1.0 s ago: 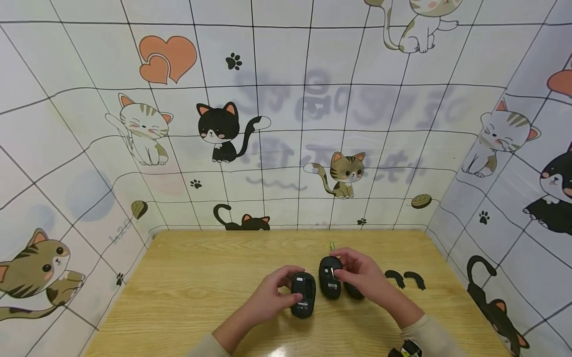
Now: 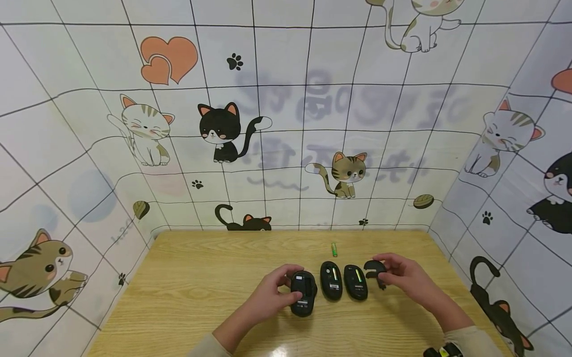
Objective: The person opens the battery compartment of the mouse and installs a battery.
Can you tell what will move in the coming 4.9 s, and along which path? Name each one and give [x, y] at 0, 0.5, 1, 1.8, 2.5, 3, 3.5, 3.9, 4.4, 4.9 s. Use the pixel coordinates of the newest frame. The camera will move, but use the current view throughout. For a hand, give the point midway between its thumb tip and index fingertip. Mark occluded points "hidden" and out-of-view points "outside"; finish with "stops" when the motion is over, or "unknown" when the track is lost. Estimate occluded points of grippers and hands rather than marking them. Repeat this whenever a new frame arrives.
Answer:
black battery cover: [376, 267] [398, 269] [421, 268] [434, 272] [437, 276] stops
right hand: [380, 268] [402, 268] [427, 267] [442, 271] [444, 277] [444, 278] [443, 275] [437, 267] [402, 257] [364, 248]

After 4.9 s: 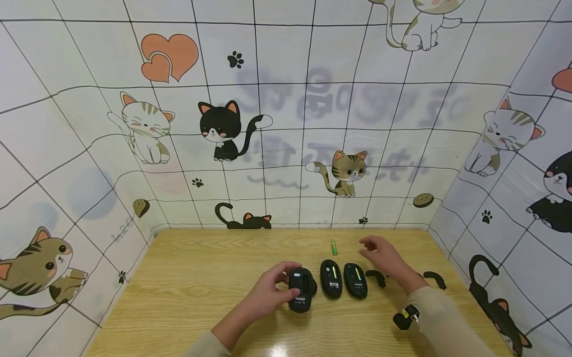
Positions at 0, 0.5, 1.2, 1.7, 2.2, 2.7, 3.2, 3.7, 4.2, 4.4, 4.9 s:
green battery: [333, 247] [333, 247] [333, 248] [333, 249] [334, 245] [328, 244] [315, 262] [305, 274] stops
right hand: [364, 247] [341, 246] [335, 248] [335, 249] [336, 245] [329, 245] [317, 264] [305, 274] stops

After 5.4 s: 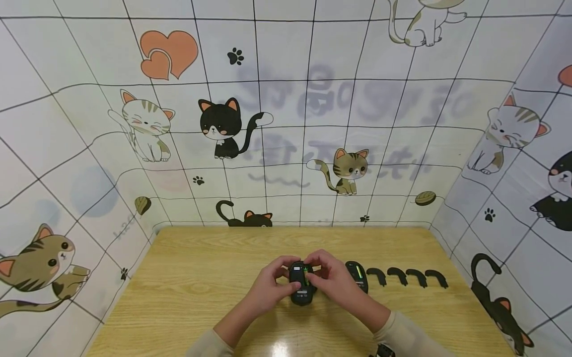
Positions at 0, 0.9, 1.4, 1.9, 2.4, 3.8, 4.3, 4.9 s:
black wireless mouse: [301, 284] [303, 283] [302, 282] [296, 280] [293, 279] [259, 277] stops
green battery: [307, 275] [308, 276] [307, 275] [301, 272] [297, 271] [264, 270] stops
left hand: [305, 272] [306, 273] [304, 271] [299, 269] [294, 276] [262, 276] stops
right hand: [307, 270] [309, 270] [308, 268] [301, 278] [297, 278] [263, 278] [264, 281] [273, 273]

